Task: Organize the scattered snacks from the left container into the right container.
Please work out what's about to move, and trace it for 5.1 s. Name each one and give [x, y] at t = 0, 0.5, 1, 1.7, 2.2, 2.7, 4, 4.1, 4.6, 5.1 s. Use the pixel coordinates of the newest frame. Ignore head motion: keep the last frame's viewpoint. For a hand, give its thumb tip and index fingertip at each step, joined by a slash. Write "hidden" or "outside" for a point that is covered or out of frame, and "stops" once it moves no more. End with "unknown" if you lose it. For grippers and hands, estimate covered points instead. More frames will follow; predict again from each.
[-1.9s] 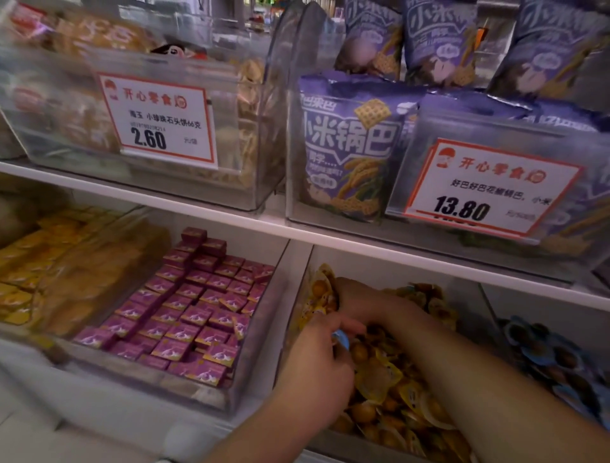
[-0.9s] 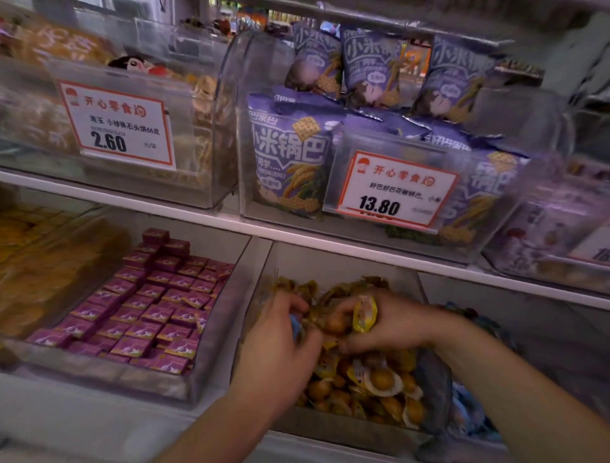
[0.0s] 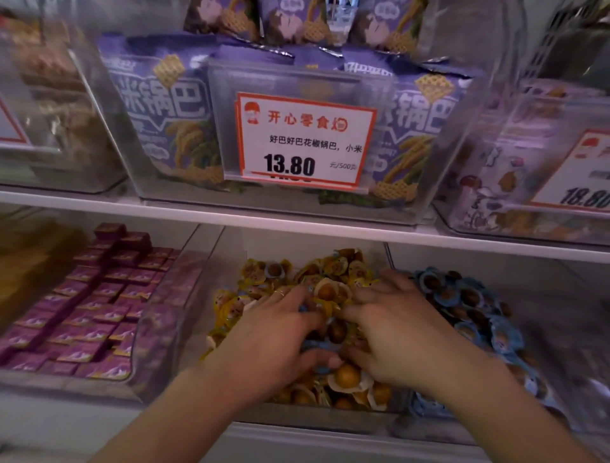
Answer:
bunch of blue snack cups: [319, 336] [260, 300] [265, 321] [254, 290] [278, 282] [398, 317] hidden hidden hidden hidden
blue snack cup: hidden [307, 299] [302, 299] [296, 301] [334, 279] [399, 301] hidden hidden hidden hidden
bunch of blue snack cups: hidden hidden hidden hidden hidden hidden hidden hidden [284, 260] [314, 277]
left hand: [341, 359]/[322, 332] [247, 268]/[252, 296] [273, 317]/[279, 303] [263, 290]/[266, 273] [292, 286]/[292, 260] [421, 336]/[395, 256] [168, 306]/[184, 278] [161, 297]/[176, 273] [167, 289]/[177, 275] [270, 292]/[281, 297]
right hand: [340, 354]/[342, 328] [311, 293]/[339, 305] [297, 315]/[277, 285] [287, 289]/[295, 283] [306, 279]/[308, 285] [378, 303]/[369, 296] [251, 270]/[259, 249] [236, 284]/[244, 275] [263, 281]/[267, 262] [306, 261]/[290, 254]

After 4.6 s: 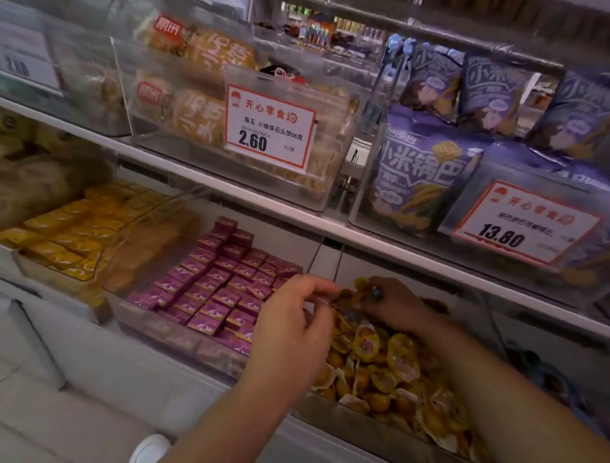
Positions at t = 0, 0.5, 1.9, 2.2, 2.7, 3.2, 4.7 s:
bunch of blue snack cups: [376, 293] [429, 321] [368, 358] [370, 361] [367, 358] [363, 357] hidden
left hand: [326, 297]/[344, 288] [396, 324]/[397, 329] [375, 323]/[381, 324] [374, 328]/[382, 329] [373, 325]/[382, 327] [369, 326]/[380, 329] [421, 360]/[412, 343]
right hand: [353, 307]/[357, 290] [421, 304]/[411, 294] [367, 282]/[364, 276] [363, 304]/[361, 310] [366, 336]/[350, 315] [388, 323]/[386, 310] [549, 364]/[540, 347]

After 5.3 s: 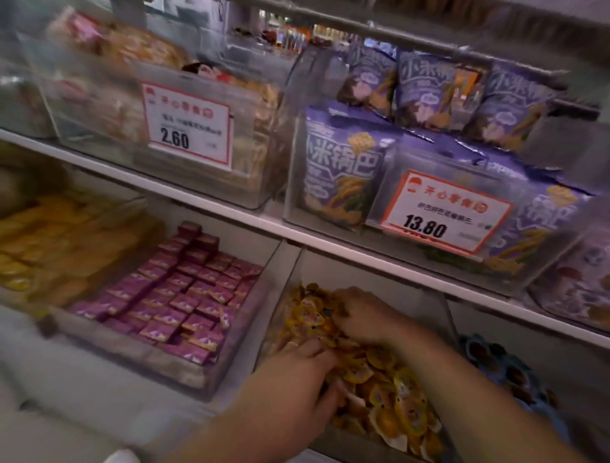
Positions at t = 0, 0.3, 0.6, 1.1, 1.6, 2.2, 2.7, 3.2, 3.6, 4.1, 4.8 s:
pair of blue snack cups: hidden hidden hidden hidden [354, 289] [399, 337] [530, 377] hidden hidden hidden hidden
left hand: [340, 378]/[340, 363] [342, 360]/[327, 325] [394, 378]/[376, 332] [359, 377]/[350, 358] [345, 336]/[339, 326] [329, 322]/[328, 292] [408, 369]/[401, 352] [371, 361]/[355, 344] [344, 384]/[333, 364] [342, 381]/[331, 367] [343, 382]/[334, 359]
right hand: [328, 309]/[328, 306] [347, 332]/[345, 316] [372, 287]/[361, 282] [322, 330]/[329, 320] [326, 279]/[342, 285] [387, 328]/[375, 320] [537, 341]/[517, 367] [522, 349]/[505, 336] [313, 338]/[299, 331] [336, 315]/[331, 316] [312, 347]/[297, 319]

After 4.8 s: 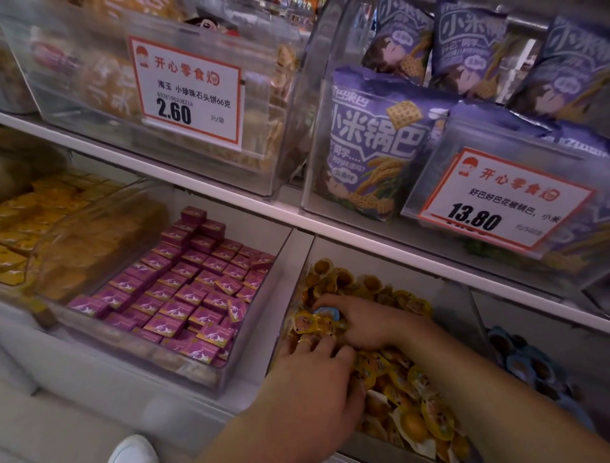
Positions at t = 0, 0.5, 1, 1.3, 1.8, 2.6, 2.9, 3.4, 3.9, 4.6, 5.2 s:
bunch of blue snack cups: [327, 314] [368, 295] [345, 331] [343, 339] [345, 344] [283, 336] [274, 330] [275, 331] [285, 335] [333, 368] [338, 353]
blue snack cup: hidden hidden hidden hidden hidden hidden hidden hidden [355, 314] [366, 310] [378, 306]
left hand: [362, 381]/[351, 354] [349, 292]/[340, 291] [354, 335]/[366, 320] [362, 346]/[379, 337] [377, 359]/[382, 344] [309, 293]/[322, 291] [295, 283]/[312, 286] [298, 287]/[316, 286] [306, 292]/[323, 290] [338, 338]/[348, 327] [341, 299]/[342, 298]
right hand: [326, 340]/[309, 311] [357, 305]/[346, 284] [387, 315]/[373, 300] [317, 308]/[304, 299] [337, 311]/[337, 301] [326, 327]/[327, 319] [308, 328]/[304, 290] [317, 330]/[303, 309] [341, 302]/[347, 299] [336, 312]/[337, 311] [353, 290]/[362, 287]

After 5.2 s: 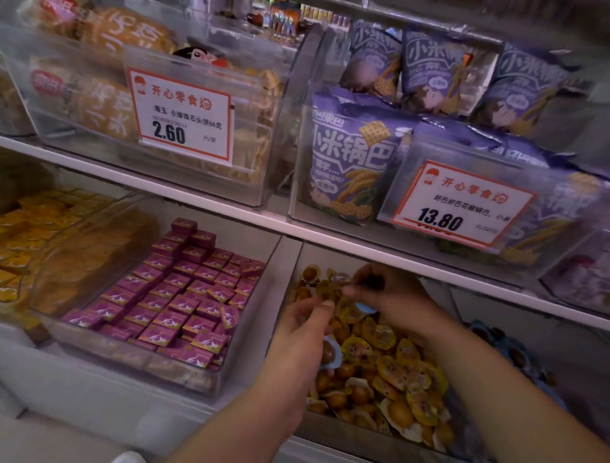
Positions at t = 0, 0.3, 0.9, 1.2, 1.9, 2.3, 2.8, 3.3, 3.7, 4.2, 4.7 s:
bunch of blue snack cups: [329, 352] [341, 352] [368, 359] [364, 325] [540, 356] hidden hidden hidden hidden hidden hidden
blue snack cup: [365, 305] [366, 343] [375, 340] [374, 320] hidden hidden hidden hidden hidden hidden hidden
pair of blue snack cups: hidden hidden hidden hidden hidden hidden hidden [390, 333] [384, 334] [377, 336] [375, 331]
left hand: [330, 301]/[330, 299] [353, 296]/[360, 315] [383, 318]/[382, 326] [375, 314]/[376, 299] [503, 391]/[488, 331] [422, 387]/[402, 354] [384, 324]/[373, 305] [344, 336]/[332, 328] [396, 336]/[375, 307] [359, 360]/[366, 316] [381, 354]/[381, 321]
right hand: [341, 292]/[349, 289] [345, 334]/[352, 324] [373, 310]/[363, 302] [396, 304]/[380, 294] [515, 336]/[512, 327] [505, 327]/[494, 325] [436, 350]/[415, 327] [444, 355]/[419, 333] stops

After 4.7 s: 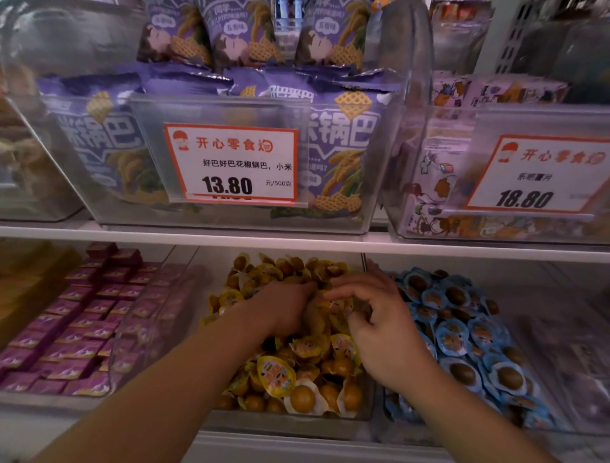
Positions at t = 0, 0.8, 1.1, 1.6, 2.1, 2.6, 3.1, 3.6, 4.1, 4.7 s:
pair of blue snack cups: [284, 310] [235, 307] [258, 303] [279, 324] [329, 300] hidden hidden hidden hidden hidden
blue snack cup: hidden hidden hidden hidden hidden hidden [251, 297] [290, 287] [226, 304] [211, 286]
left hand: [319, 327]/[319, 294] [235, 296]/[254, 281] [266, 302]/[268, 269] [298, 347]/[287, 266] [283, 332]/[296, 302] [335, 384]/[338, 333] [252, 339]/[258, 314] [250, 338]/[254, 316] [232, 305]/[234, 290] [223, 286]/[218, 273]
right hand: [355, 313]/[322, 301] [287, 325]/[265, 304] [286, 284]/[258, 289] [279, 288]/[269, 290] [313, 284]/[313, 279] [482, 252]/[465, 264] [275, 287]/[260, 278] [281, 281]/[289, 278] [274, 335]/[292, 361] [272, 286]/[285, 299]

